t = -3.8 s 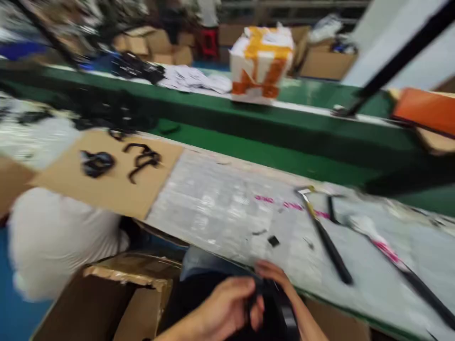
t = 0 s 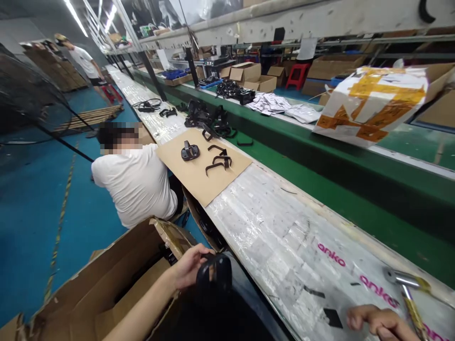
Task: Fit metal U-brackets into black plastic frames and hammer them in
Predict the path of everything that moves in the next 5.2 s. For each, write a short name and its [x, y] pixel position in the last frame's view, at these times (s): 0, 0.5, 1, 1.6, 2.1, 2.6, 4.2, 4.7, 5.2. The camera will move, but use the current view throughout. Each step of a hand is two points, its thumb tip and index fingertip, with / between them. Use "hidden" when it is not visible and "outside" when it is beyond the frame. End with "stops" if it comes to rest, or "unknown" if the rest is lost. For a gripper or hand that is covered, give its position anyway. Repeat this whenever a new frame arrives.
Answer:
left hand: [208, 249]/[201, 259] [207, 213]/[202, 211] [362, 248]/[387, 242] outside outside outside unknown

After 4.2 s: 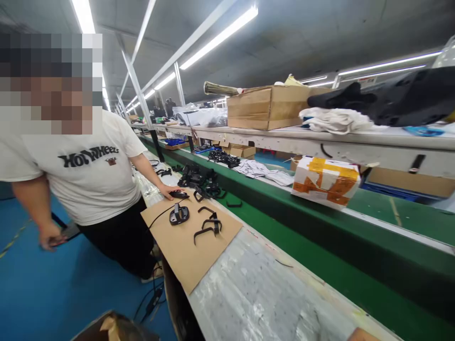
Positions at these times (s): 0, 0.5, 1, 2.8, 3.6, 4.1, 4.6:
black plastic frame: [179, 215] [179, 215] [179, 215] [179, 215] [179, 215] [276, 316] [321, 289]
brown cardboard sheet: [191, 235] [191, 235] [192, 230] [245, 297] outside outside outside

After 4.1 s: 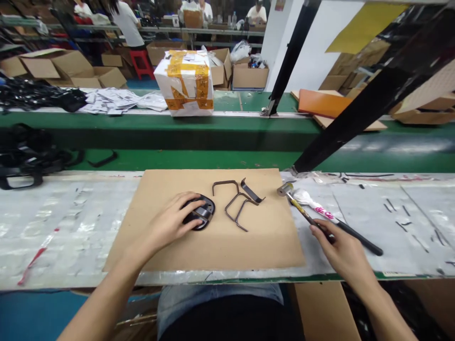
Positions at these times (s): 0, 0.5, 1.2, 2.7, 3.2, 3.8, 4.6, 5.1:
black plastic frame: [199, 212] [213, 178] [214, 177] [228, 199] [243, 202] [243, 203] [197, 177] [207, 187]
hammer with yellow tip and black grip: [307, 217] [286, 197] stops
black metal U-bracket: [251, 192] [247, 188] [263, 183] [216, 178] [229, 181] [228, 182] [183, 168] [196, 174]
bunch of black metal U-brackets: [233, 204] [233, 204] [233, 204] [233, 204] [233, 204] [233, 204] [227, 216] [312, 193]
left hand: [198, 216]/[201, 204] [213, 167]/[217, 170] [209, 166]/[214, 175] [221, 181]/[223, 185] [228, 183]/[230, 187] [223, 177]/[222, 192] [177, 165]/[179, 172] [193, 172]/[192, 176]
right hand: [312, 228]/[309, 223] [257, 200]/[252, 201] [268, 193]/[264, 190] [226, 215]/[239, 179] [232, 210]/[243, 172] [234, 210]/[236, 173] [233, 210]/[233, 208] [310, 192]/[310, 189]

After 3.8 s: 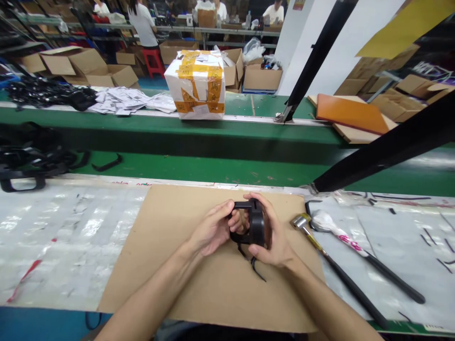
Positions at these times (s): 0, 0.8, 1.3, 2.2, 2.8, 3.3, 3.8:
black plastic frame: [255, 224] [205, 188] [219, 200] [250, 229] [252, 229] [248, 229] [254, 225]
hammer with yellow tip and black grip: [332, 261] [332, 261] [332, 261] [334, 282] [278, 267] [244, 273] [301, 285]
black metal U-bracket: [241, 205] [190, 181] [205, 189] [242, 227] [238, 226] [232, 222] [235, 223]
bunch of black metal U-brackets: [253, 263] [236, 237] [339, 220] [369, 232] stops
left hand: [237, 201]/[233, 216] [184, 177]/[186, 188] [201, 186]/[200, 192] [243, 214]/[230, 228] [248, 217]/[238, 233] [244, 210]/[236, 227] [242, 193]/[234, 214]
right hand: [250, 246]/[250, 194] [242, 231]/[243, 228] [336, 219]/[335, 215] [310, 278]/[300, 279] [305, 277]/[293, 273] [283, 277]/[277, 278] [274, 265]/[278, 239]

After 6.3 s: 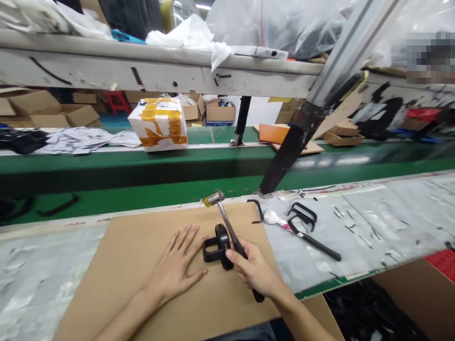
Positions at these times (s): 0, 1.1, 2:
black plastic frame: [223, 246] [209, 238] [207, 242]
hammer with yellow tip and black grip: [233, 238] [235, 267] hidden
black metal U-bracket: [209, 249] [197, 237] [196, 241]
left hand: [202, 269]/[207, 237] [204, 225]/[192, 243] [204, 229]/[198, 247]
right hand: [225, 250]/[231, 253] [244, 283]/[238, 274] unknown

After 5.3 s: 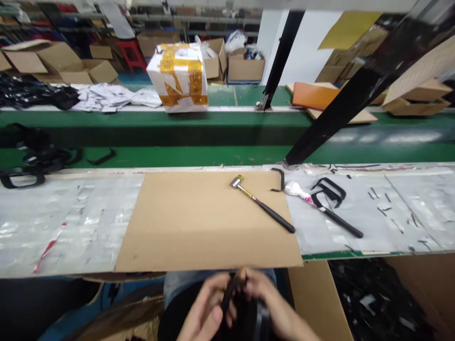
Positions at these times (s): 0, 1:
black plastic frame: [252, 313] [248, 325]
left hand: [217, 314]/[230, 289] [231, 323]/outside
right hand: [246, 284]/[244, 294] outside/[238, 318]

